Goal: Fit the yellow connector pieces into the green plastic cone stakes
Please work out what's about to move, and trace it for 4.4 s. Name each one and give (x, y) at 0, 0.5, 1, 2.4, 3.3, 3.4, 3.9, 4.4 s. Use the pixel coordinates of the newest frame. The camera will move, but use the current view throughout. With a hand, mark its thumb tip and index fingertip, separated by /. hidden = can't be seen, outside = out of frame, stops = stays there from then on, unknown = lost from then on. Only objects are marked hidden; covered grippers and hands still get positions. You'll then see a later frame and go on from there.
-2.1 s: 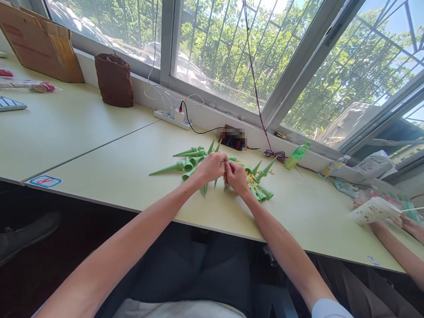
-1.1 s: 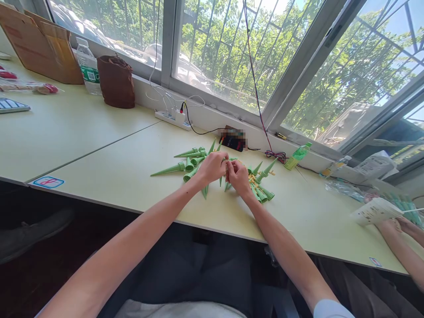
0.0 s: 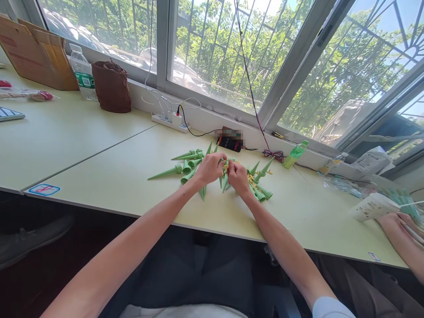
green plastic cone stake: (221, 178) (213, 155) (209, 153) hidden (205, 180) stops
left hand: (224, 161)/(228, 162) (217, 153)/(218, 152) (215, 152)/(216, 151) (230, 176)/(226, 182) (200, 148)/(200, 152) (196, 149)/(196, 153) (199, 153)/(196, 159) (202, 156)/(197, 162)
right hand: (229, 159)/(229, 174) (225, 161)/(225, 170) (227, 161)/(227, 163) (249, 161)/(243, 165) (249, 159)/(246, 163) (249, 159)/(246, 162) (239, 159)/(236, 157) (222, 172)/(221, 166)

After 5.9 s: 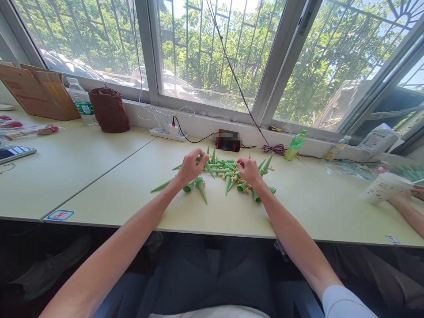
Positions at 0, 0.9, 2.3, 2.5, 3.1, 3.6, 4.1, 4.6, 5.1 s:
green plastic cone stake: (209, 170) (212, 176) (214, 174) (214, 175) (214, 176) (213, 177) stops
small yellow connector piece: hidden hidden hidden hidden (224, 167) (217, 171) stops
left hand: (209, 157)/(204, 160) (215, 164)/(209, 168) (216, 163)/(211, 167) (216, 163)/(211, 167) (216, 164)/(212, 167) (216, 166)/(213, 170) stops
right hand: (237, 164)/(235, 165) (236, 173)/(232, 173) (235, 174)/(232, 173) (233, 172)/(232, 172) (226, 167)/(225, 165) (216, 173)/(217, 172) stops

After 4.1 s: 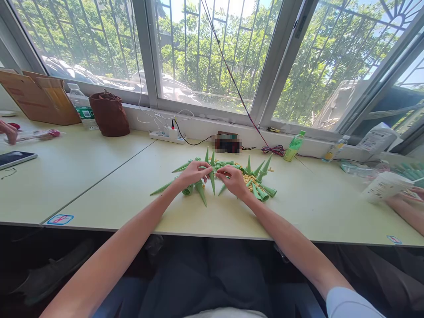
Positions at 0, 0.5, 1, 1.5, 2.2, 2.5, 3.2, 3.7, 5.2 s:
right hand: (216, 174)/(215, 174) (217, 173)/(216, 174) (217, 174)/(216, 174) (217, 174)/(215, 174) (216, 175)/(215, 172) (216, 175)/(215, 172) (217, 175)/(215, 173) (218, 174)/(218, 174) (217, 174)/(220, 184)

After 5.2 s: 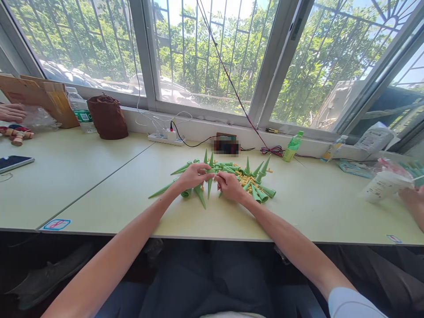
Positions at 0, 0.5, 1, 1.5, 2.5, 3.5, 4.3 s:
green plastic cone stake: (210, 184) (210, 183) (214, 182) (214, 177) (213, 171) (214, 167) (215, 165)
left hand: (215, 176)/(211, 174) (215, 173)/(211, 172) (217, 177)/(214, 174) (217, 172)/(214, 165) (213, 165)/(216, 175) (217, 180)/(213, 155) (217, 172)/(217, 168)
right hand: (216, 176)/(219, 186) (216, 174)/(214, 179) (219, 173)/(218, 178) (220, 170)/(219, 174) stops

